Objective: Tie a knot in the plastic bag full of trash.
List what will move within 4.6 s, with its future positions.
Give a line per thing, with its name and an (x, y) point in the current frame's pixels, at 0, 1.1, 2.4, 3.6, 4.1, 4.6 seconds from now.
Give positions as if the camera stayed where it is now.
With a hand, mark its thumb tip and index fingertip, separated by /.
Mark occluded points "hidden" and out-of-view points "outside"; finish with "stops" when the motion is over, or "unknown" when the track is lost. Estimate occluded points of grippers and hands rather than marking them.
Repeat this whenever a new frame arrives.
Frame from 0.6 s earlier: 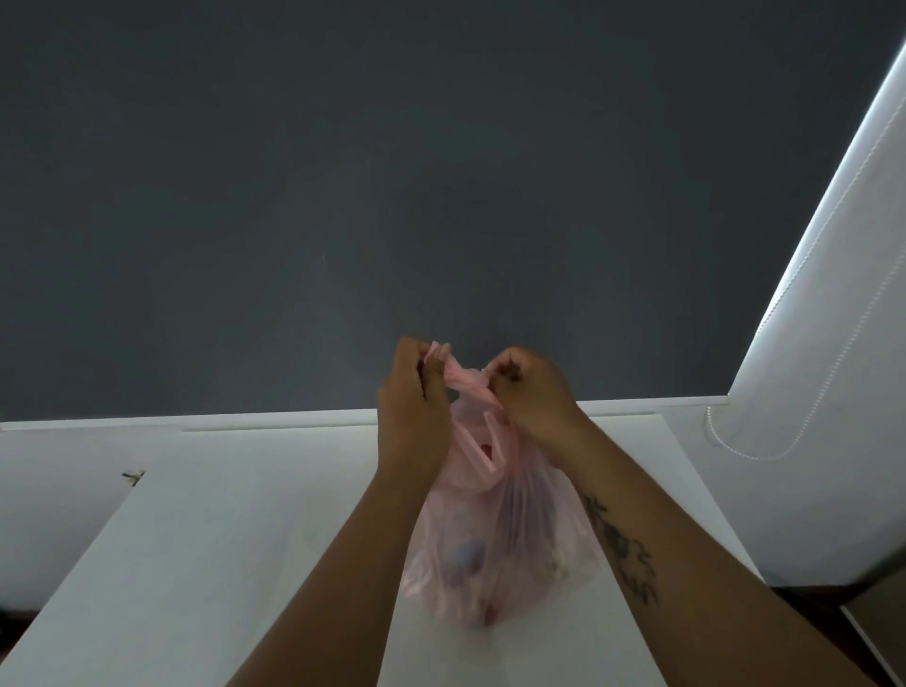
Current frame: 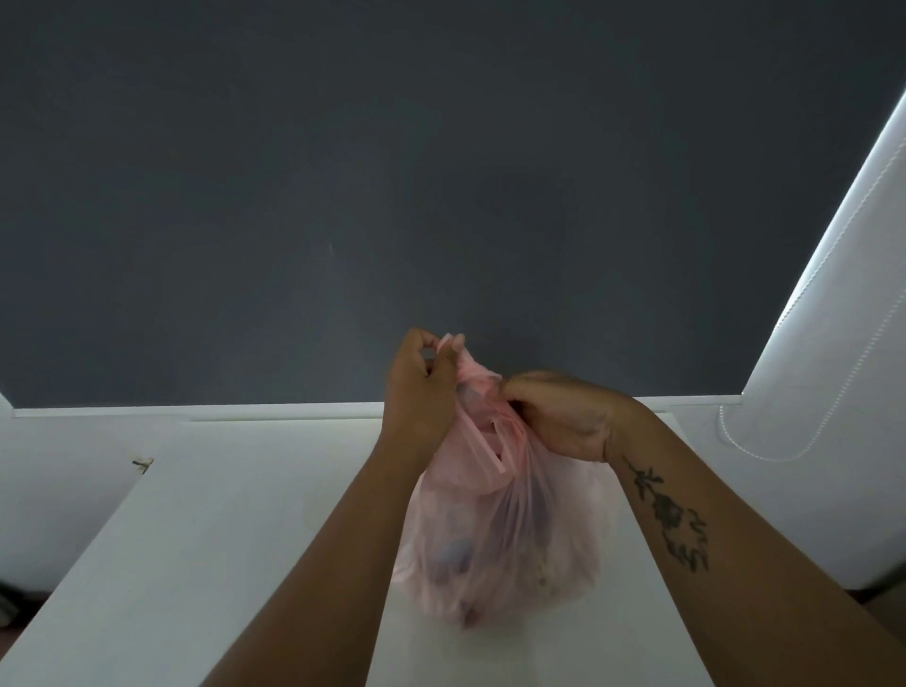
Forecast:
pink plastic trash bag: (495, 513) (493, 515) (483, 500) (603, 535) outside outside
left hand: (449, 327)/(445, 343) (454, 332)/(452, 357) (417, 342)/(416, 371) (531, 492)/(531, 515) outside outside
right hand: (484, 394)/(461, 402) (486, 382)/(469, 398) (550, 366)/(542, 371) (627, 506)/(631, 535) outside outside

